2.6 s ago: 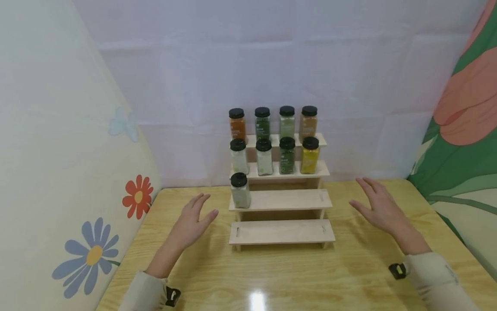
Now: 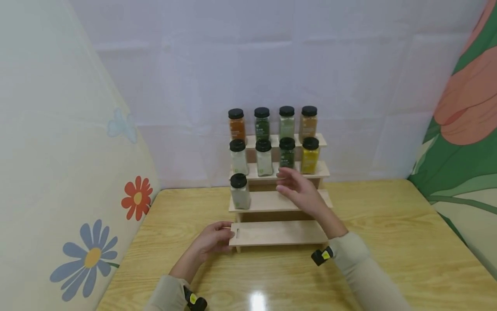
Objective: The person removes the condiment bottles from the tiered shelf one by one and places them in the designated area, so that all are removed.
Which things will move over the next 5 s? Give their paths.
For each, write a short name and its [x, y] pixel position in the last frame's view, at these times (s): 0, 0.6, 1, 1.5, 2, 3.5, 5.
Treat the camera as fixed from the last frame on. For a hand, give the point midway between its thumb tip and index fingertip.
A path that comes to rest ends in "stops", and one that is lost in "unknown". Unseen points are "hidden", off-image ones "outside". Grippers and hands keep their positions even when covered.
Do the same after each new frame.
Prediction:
gray spice jar with black lid: [240, 192] [240, 192] [240, 192] [240, 192] [240, 192] [262, 192] [330, 188]
right hand: [262, 178] [245, 178] [235, 177] [227, 179] [222, 182] [242, 182] [312, 177]

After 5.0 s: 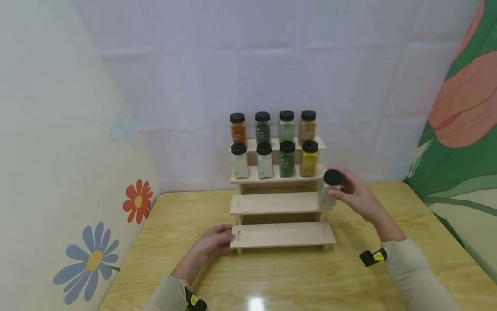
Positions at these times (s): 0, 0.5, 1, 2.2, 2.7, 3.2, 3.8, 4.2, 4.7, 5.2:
gray spice jar with black lid: [329, 190] [342, 190] [345, 196] [340, 202] stops
right hand: [312, 179] [324, 180] [326, 186] [322, 193] [322, 195] [325, 190] [328, 172] [324, 162] [313, 154] [303, 151]

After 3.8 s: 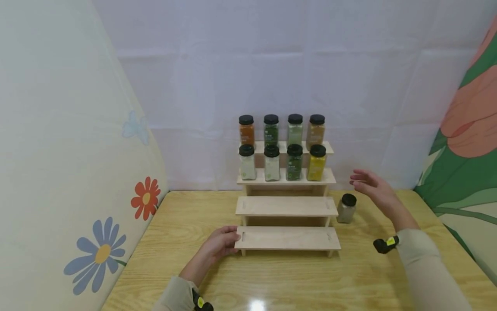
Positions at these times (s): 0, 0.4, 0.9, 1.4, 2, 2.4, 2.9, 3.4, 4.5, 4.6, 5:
yellow spice jar with black lid: [317, 162] [317, 162] [317, 162] [317, 162] [317, 162] [316, 163] [317, 163] [336, 164] [372, 185] [373, 187] [374, 195]
right hand: [335, 176] [332, 167] [321, 158] [311, 155] [304, 154] [299, 154] [298, 154] [317, 153] [353, 175] [355, 177] [358, 185]

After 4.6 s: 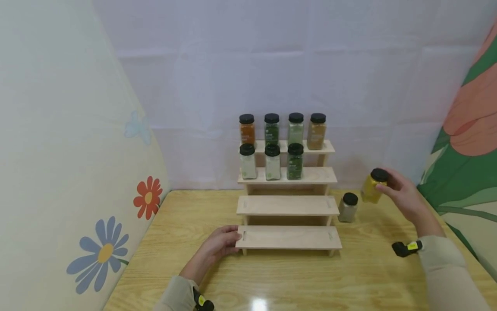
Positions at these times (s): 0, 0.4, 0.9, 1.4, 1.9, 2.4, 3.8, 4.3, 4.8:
yellow spice jar with black lid: [374, 186] [376, 194] [374, 202] [372, 207] stops
right hand: [356, 176] [360, 184] [357, 192] [355, 197] [357, 196] [353, 168] [294, 153] [285, 152] [278, 152]

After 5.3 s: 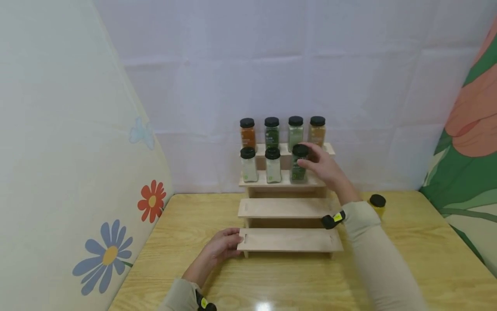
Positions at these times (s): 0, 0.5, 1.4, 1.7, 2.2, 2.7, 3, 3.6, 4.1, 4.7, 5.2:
dark green herb jar with black lid: [299, 163] [332, 165] [379, 177] [389, 185] [403, 194] [403, 201] [401, 207] [396, 212] stops
right hand: [282, 153] [316, 154] [365, 166] [376, 174] [390, 184] [389, 191] [386, 196] [381, 204] [380, 195] [355, 168] [326, 162]

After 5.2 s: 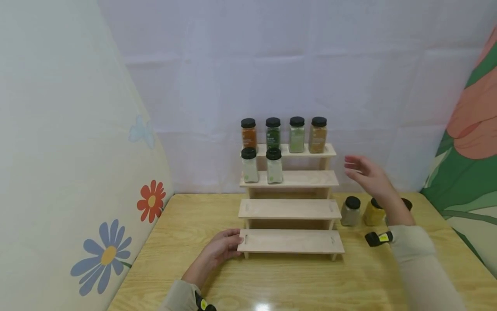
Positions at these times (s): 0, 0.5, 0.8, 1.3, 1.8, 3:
right hand: [327, 163] [308, 162] [297, 160] [283, 160] [268, 159] [256, 158]

